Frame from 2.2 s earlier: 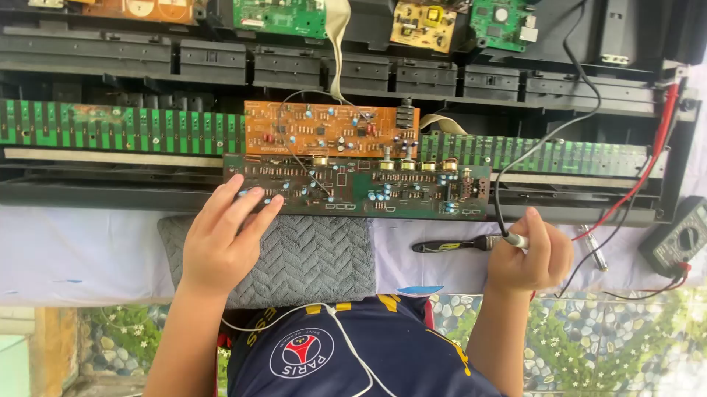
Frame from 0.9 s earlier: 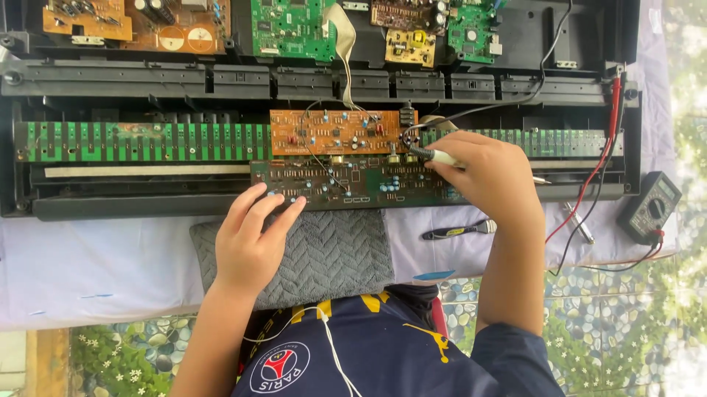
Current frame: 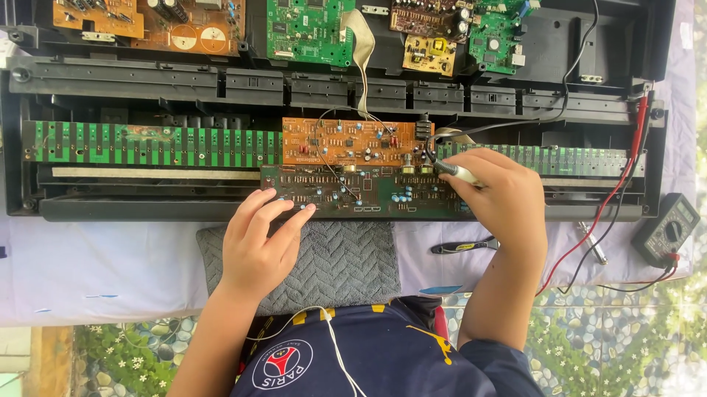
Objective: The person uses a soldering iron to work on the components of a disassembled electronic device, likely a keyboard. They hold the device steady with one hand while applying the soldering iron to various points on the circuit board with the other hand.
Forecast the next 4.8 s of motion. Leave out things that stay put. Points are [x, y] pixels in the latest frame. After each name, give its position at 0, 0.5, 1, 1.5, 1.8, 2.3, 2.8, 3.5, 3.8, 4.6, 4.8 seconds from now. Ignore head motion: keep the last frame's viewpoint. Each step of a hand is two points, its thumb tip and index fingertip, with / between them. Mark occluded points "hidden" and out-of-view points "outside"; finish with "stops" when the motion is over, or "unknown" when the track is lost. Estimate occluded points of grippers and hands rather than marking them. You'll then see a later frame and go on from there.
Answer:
white and grey soldering iron: [475, 181] [473, 178] [471, 179] [475, 180] [562, 184] [595, 160] [543, 171] [538, 170] [531, 173] [530, 167] [528, 165]
left hand: [295, 214]/[313, 206] [296, 216]/[314, 208] [290, 217]/[315, 209] [293, 217]/[314, 207] [298, 218]/[309, 204] [361, 217]/[387, 215] [371, 210]/[389, 200] [374, 208]/[388, 201] [373, 208]/[388, 201] [385, 213]/[387, 205] [387, 214]/[388, 204]
right hand: [449, 173]/[445, 168] [451, 169]/[443, 164] [452, 171]/[446, 166] [448, 175]/[447, 161] [540, 139]/[539, 129] [681, 130]/[607, 158] [570, 148]/[522, 176] [519, 158]/[480, 171] [501, 165]/[469, 172] [510, 155]/[473, 173] [505, 153]/[472, 172]

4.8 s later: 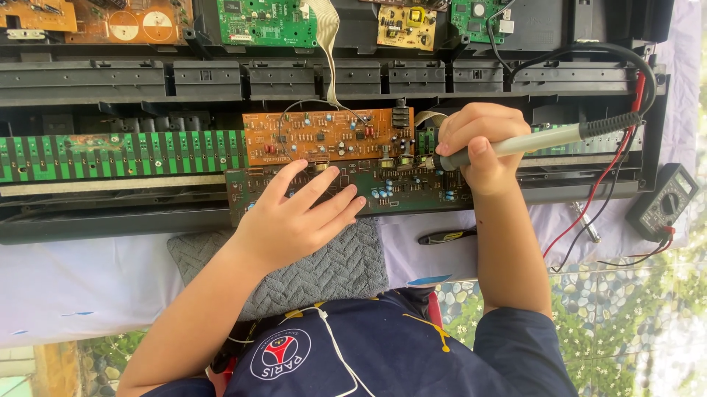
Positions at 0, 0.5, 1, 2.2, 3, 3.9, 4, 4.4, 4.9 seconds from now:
white and grey soldering iron: [505, 148] [504, 151] [486, 190] [489, 195] [493, 198] [482, 200] stops
right hand: [478, 136]/[448, 156] [470, 144]/[449, 156] [432, 180]/[439, 180] [441, 175]/[434, 178] [450, 182]/[435, 178] [438, 184]/[427, 181] [439, 182]/[427, 181] stops

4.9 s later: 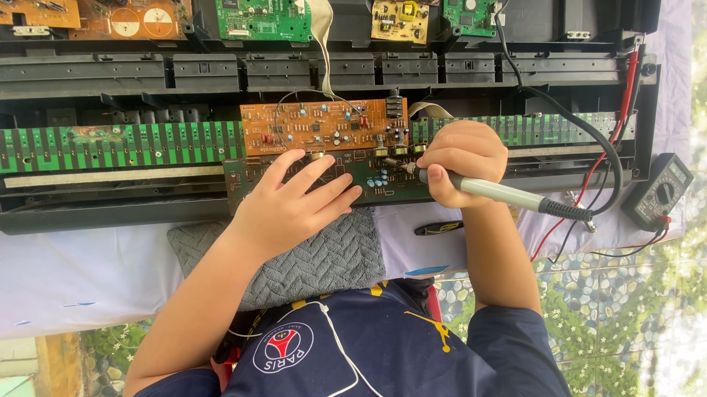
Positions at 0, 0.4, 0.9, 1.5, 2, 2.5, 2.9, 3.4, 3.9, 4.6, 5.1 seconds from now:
white and grey soldering iron: [473, 186] [476, 186] [482, 186] [491, 188] [495, 186] [490, 188] [486, 188] [501, 181] [507, 179] [516, 175] [514, 173]
right hand: [431, 165]/[423, 171] [436, 165]/[426, 171] [445, 160]/[431, 171] [458, 159]/[443, 170] [464, 162]/[446, 168] [475, 188]/[441, 168] [471, 199]/[437, 169] [477, 160]/[453, 163] [478, 151]/[459, 164] [483, 145]/[470, 162] [482, 143]/[468, 159]

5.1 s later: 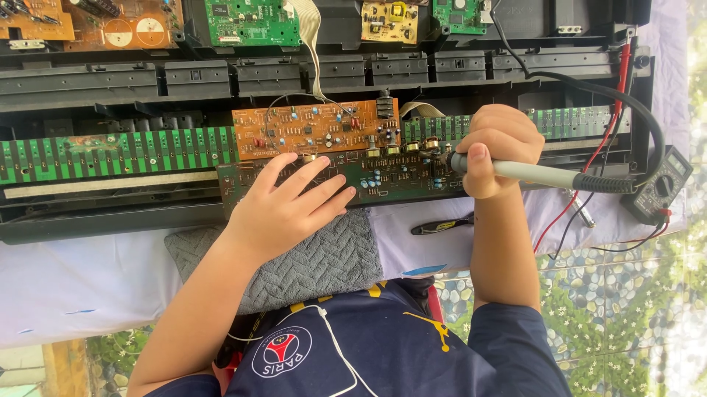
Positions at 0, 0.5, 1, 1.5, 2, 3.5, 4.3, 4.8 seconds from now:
white and grey soldering iron: [506, 169] [502, 169] [500, 169] [504, 167] [502, 166] [496, 169] [530, 140] [527, 138]
right hand: [473, 140]/[461, 157] [467, 139]/[459, 159] [465, 139]/[459, 157] [468, 139]/[461, 156] [466, 139]/[459, 156] [459, 141]/[454, 157] [501, 112]/[482, 139] [502, 114]/[481, 140]

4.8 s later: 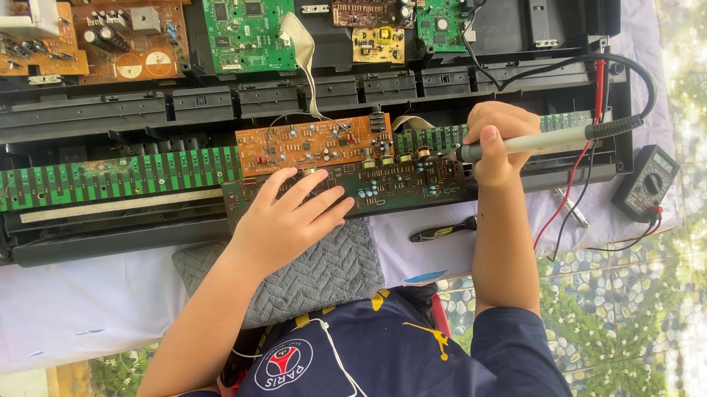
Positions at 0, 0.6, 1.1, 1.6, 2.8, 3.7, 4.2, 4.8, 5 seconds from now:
white and grey soldering iron: [513, 146] [531, 143] [533, 146] [511, 151] stops
right hand: [487, 125]/[471, 150] [506, 125]/[486, 151] [507, 127]/[487, 153] [481, 128]/[469, 155] [483, 133]/[469, 157] [485, 128]/[475, 153] [482, 129]/[471, 153] stops

